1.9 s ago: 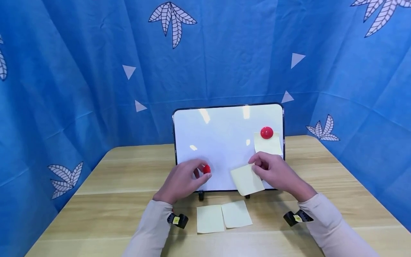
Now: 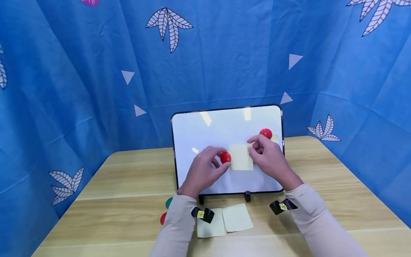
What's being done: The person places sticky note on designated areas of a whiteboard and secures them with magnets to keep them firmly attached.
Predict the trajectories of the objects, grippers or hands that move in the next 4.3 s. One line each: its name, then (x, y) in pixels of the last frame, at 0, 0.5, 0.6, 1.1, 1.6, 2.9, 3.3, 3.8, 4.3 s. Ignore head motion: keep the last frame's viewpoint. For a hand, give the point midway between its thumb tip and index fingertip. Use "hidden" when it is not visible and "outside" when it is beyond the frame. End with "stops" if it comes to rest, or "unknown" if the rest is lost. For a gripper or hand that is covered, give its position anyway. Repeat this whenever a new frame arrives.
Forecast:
round red magnet: (225, 157) (227, 154) (229, 154) (231, 153) (235, 148) (241, 145) (241, 144) (240, 144) (237, 143)
left hand: (226, 160) (229, 155) (230, 156) (232, 155) (235, 150) (241, 145) (241, 145) (239, 146) (236, 156)

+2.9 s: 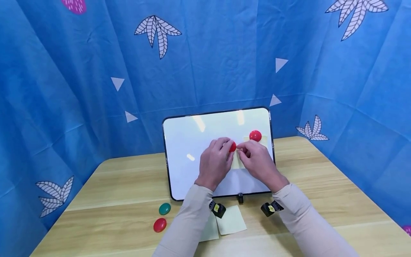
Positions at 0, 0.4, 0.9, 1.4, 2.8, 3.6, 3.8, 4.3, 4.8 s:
left hand: (232, 147) (232, 148) (230, 148) (228, 159) (199, 194) (187, 198) (182, 198) (170, 201) (161, 202)
right hand: (234, 152) (234, 152) (234, 152) (234, 154) (224, 184) (223, 201) (223, 205) (225, 209) (226, 212)

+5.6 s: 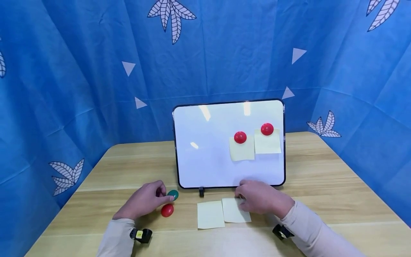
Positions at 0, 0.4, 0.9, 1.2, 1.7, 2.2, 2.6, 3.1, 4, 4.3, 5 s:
pale yellow sticky note: (236, 211) (235, 210) (237, 208) (239, 206) (239, 205) (235, 199) (231, 191) (232, 183) (233, 176) (233, 174) (230, 173)
round red magnet: (167, 211) (167, 210) (167, 209) (165, 207) (166, 204) (166, 201) (165, 197) (169, 191) (189, 182) (196, 179) (215, 168)
left hand: (166, 199) (166, 206) (165, 207) (166, 204) (166, 207) (165, 205) (166, 201) (169, 193) (189, 185) (196, 183) (215, 171)
right hand: (236, 205) (238, 206) (239, 202) (239, 199) (240, 199) (238, 196) (236, 191) (235, 181) (236, 173) (236, 171) (233, 168)

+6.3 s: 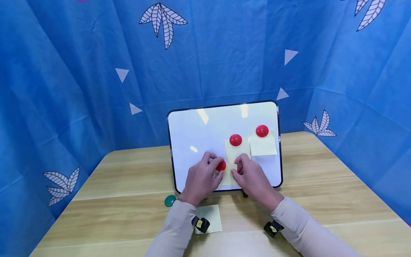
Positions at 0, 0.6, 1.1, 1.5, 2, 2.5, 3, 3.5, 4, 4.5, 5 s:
left hand: (221, 167) (222, 167) (223, 166) (222, 166) (222, 166) (221, 166) (218, 168) (219, 176) (214, 188) (203, 190) (195, 193)
right hand: (231, 169) (230, 170) (230, 170) (230, 170) (230, 170) (231, 169) (227, 174) (221, 189) (217, 198) (216, 205) (214, 212)

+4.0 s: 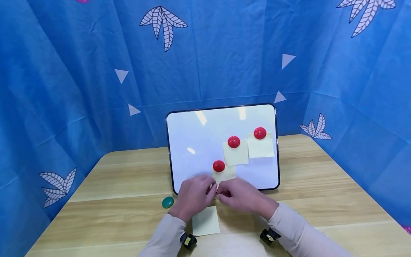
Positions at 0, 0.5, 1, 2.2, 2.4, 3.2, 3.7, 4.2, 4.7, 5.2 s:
pale yellow sticky note: (205, 221) (205, 221) (205, 221) (205, 221) (207, 221) (205, 224) (205, 225) (204, 225) (207, 222) (205, 211)
left hand: (213, 189) (201, 191) (193, 195) (171, 198) (171, 199) (171, 201) (171, 203) (171, 203) (170, 203) (170, 198)
right hand: (216, 199) (215, 206) (212, 213) (211, 216) (212, 215) (212, 215) (213, 215) (214, 215) (214, 209) (210, 197)

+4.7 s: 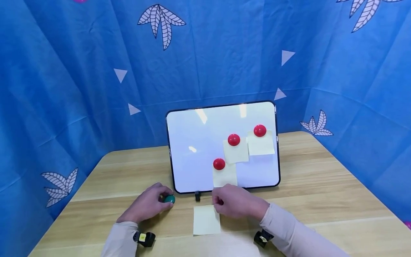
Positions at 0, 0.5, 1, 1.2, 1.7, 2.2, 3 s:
pale yellow sticky note: (207, 220) (205, 209) (201, 192) (199, 183) (193, 170) (195, 164) (196, 162)
round green magnet: (170, 199) (171, 195) (168, 191) (165, 188) (160, 170) (174, 155) (189, 150)
left hand: (170, 201) (171, 197) (168, 192) (166, 188) (160, 170) (174, 155) (188, 150)
right hand: (215, 207) (211, 195) (206, 181) (205, 174) (199, 165) (199, 160) (198, 157)

